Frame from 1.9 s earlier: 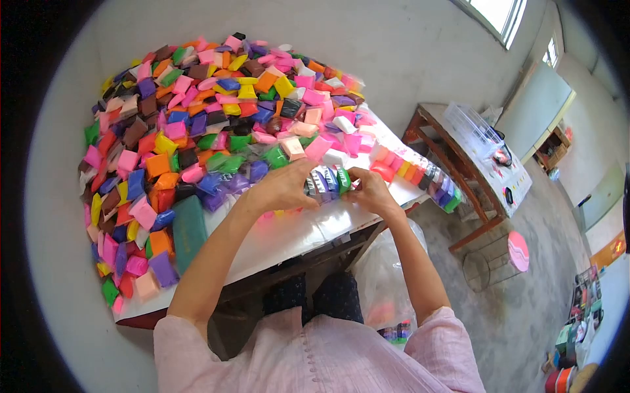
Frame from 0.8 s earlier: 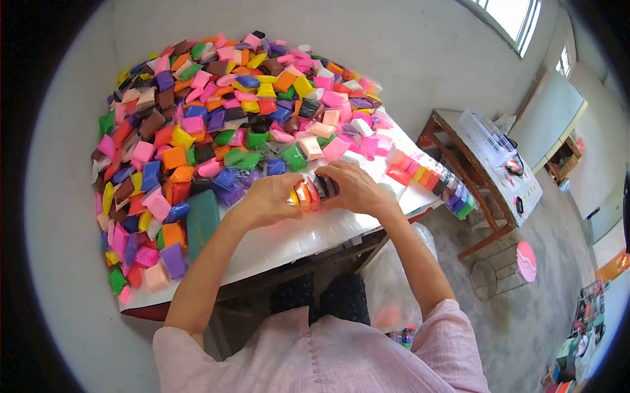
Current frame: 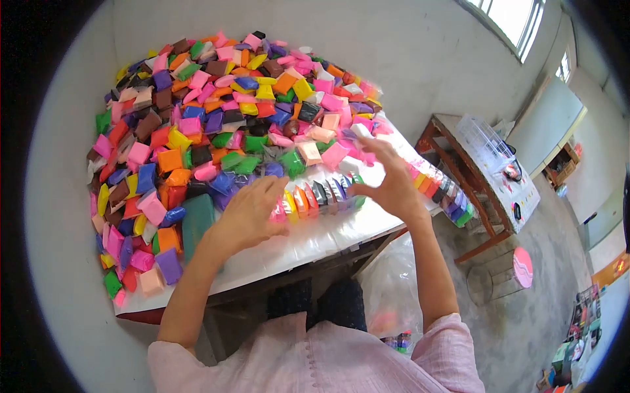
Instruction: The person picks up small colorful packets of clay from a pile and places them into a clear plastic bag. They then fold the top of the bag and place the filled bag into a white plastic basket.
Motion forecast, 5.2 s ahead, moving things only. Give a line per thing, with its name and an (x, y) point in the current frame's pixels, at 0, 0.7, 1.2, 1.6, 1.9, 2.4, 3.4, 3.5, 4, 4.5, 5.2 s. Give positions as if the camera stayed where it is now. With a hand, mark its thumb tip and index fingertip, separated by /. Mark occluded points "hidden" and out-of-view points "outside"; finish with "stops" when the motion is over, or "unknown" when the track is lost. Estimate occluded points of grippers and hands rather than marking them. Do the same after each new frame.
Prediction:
left hand: (283, 232)/(283, 181) (316, 213)/(324, 188) (308, 209)/(319, 186) (306, 210)/(310, 197) (312, 203)/(306, 182) (310, 200)/(301, 173) (295, 210)/(297, 201) (294, 211)/(296, 202) (289, 222)/(295, 211) (306, 204)/(310, 171) (297, 214)/(307, 176)
right hand: (351, 191)/(360, 136) (303, 150)/(296, 145) (307, 160)/(304, 160) (311, 174)/(307, 172) (312, 183)/(307, 178) (315, 191)/(311, 188) (319, 203)/(316, 199) (320, 204)/(317, 201) (327, 213)/(318, 206) (327, 216)/(318, 205) (335, 223)/(327, 210)

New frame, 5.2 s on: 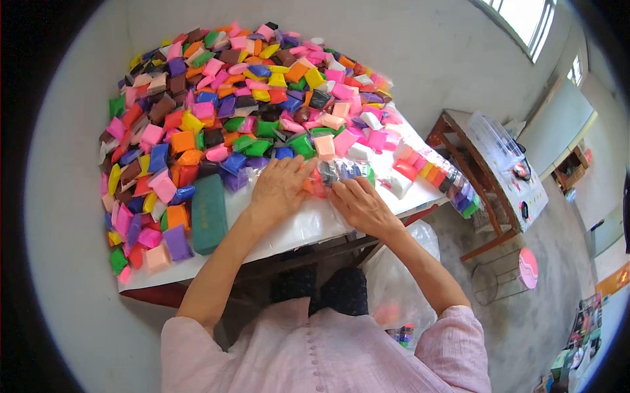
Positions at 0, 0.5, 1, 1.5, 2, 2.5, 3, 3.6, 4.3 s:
left hand: (305, 196)/(316, 158) (303, 189)/(314, 160) (317, 196)/(326, 155) (360, 193)/(368, 157) (360, 186)/(364, 156) (356, 184)/(362, 158) (355, 190)/(360, 157) (357, 188)/(363, 147) (355, 187)/(359, 143)
right hand: (341, 205)/(335, 192) (340, 203)/(332, 188) (383, 211)/(391, 198) (360, 187)/(385, 164) (380, 186)/(381, 174) (378, 195)/(378, 186) (375, 196)/(376, 188) (367, 185)/(374, 156) (362, 185)/(362, 150)

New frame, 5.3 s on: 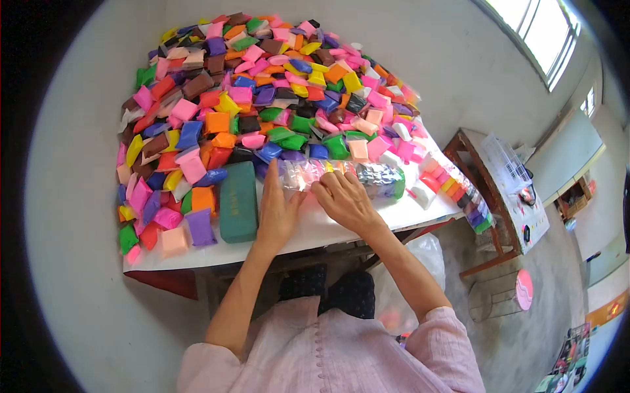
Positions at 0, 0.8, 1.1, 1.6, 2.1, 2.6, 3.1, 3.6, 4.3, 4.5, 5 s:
left hand: (300, 194)/(275, 161) (302, 187)/(284, 172) (298, 195)/(276, 167) (292, 190)/(284, 169) (291, 190)/(285, 170) (298, 192)/(285, 167) (310, 194)/(283, 169) (318, 194)/(284, 168) (313, 188)/(288, 170) (311, 187)/(290, 172) (293, 185)/(278, 180)
right hand: (323, 194)/(318, 188) (321, 205)/(316, 195) (320, 204)/(310, 192) (346, 195)/(347, 173) (340, 192)/(340, 154) (324, 198)/(326, 167) (327, 193)/(324, 189) (327, 195)/(324, 188) (327, 207)/(320, 194) (330, 205)/(319, 191) (326, 204)/(317, 190)

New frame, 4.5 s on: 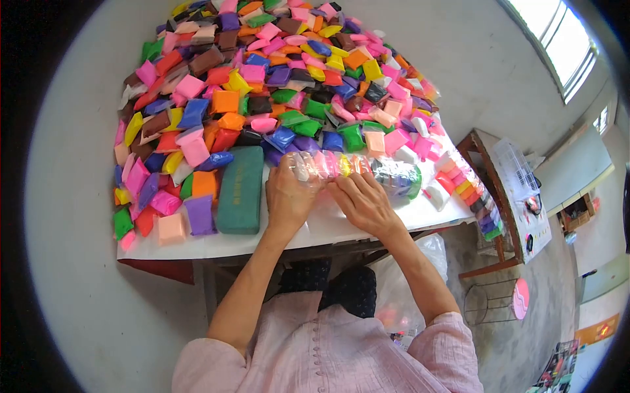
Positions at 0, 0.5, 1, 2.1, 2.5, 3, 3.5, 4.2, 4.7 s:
clear plastic bag of colorful clay packets: (355, 173) (356, 172) (356, 172) (353, 161) (360, 184) (364, 174) (365, 177) stops
left hand: (323, 178)/(302, 160) (304, 175)/(288, 169) (301, 179)/(295, 179) (303, 169)/(294, 152) (306, 181)/(286, 159) (331, 177)/(329, 143) (331, 194)/(331, 156) (377, 176)/(386, 155) (384, 197)/(397, 169)
right hand: (343, 200)/(333, 184) (339, 199)/(331, 183) (338, 197)/(332, 179) (334, 167)/(345, 130) (348, 180)/(353, 150) (379, 158)/(383, 144) (404, 180)/(411, 158) (403, 177)/(406, 164) (402, 176)/(403, 165)

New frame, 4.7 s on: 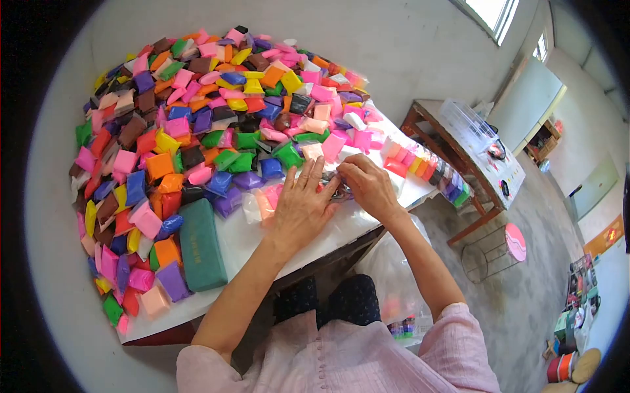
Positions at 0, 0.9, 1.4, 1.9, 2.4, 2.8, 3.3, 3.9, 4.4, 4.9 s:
clear plastic bag of colorful clay packets: (311, 195) (310, 195) (310, 196) (311, 197) (314, 195) (314, 196) (316, 196) (320, 203) (324, 211) (326, 213)
left hand: (334, 206)/(338, 175) (339, 205)/(336, 173) (339, 206)/(335, 176) (326, 205)/(331, 184) (316, 209)/(318, 194) (314, 213)/(318, 194) (312, 215)/(318, 195) (316, 226)/(320, 208) (323, 239)/(326, 204) (297, 236)/(293, 197)
right hand: (346, 179)/(342, 169) (345, 178)/(344, 170) (344, 178)/(344, 171) (347, 192)/(344, 180) (365, 197)/(355, 186) (342, 200)/(330, 187) (364, 198)/(349, 187) (382, 207)/(376, 190) (364, 218)/(367, 171) (382, 221)/(394, 170)

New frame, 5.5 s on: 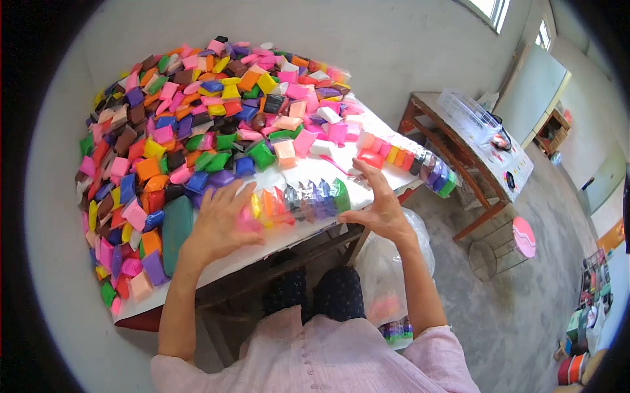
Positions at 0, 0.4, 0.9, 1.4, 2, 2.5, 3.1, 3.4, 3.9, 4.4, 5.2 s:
clear plastic bag of colorful clay packets: (285, 204) (282, 201) (279, 205) (275, 205) (270, 204) (274, 201) (278, 200) (283, 193) (278, 205) stops
left hand: (257, 233)/(250, 186) (314, 210)/(307, 176) (232, 226)/(222, 192) (225, 232)/(210, 171) (218, 235)/(210, 176) (233, 219)/(214, 170) (231, 230)/(214, 170) (289, 213)/(281, 171) (261, 208)/(257, 173) (259, 203)/(258, 189) (270, 198)/(255, 202)
right hand: (340, 217)/(353, 161) (327, 206)/(326, 168) (338, 208)/(330, 164) (344, 208)/(333, 163) (327, 217)/(318, 158) (265, 219)/(263, 167) (349, 209)/(349, 153) (300, 207)/(304, 159) (326, 189)/(323, 159) (297, 192)/(293, 173) (291, 185)/(304, 151)

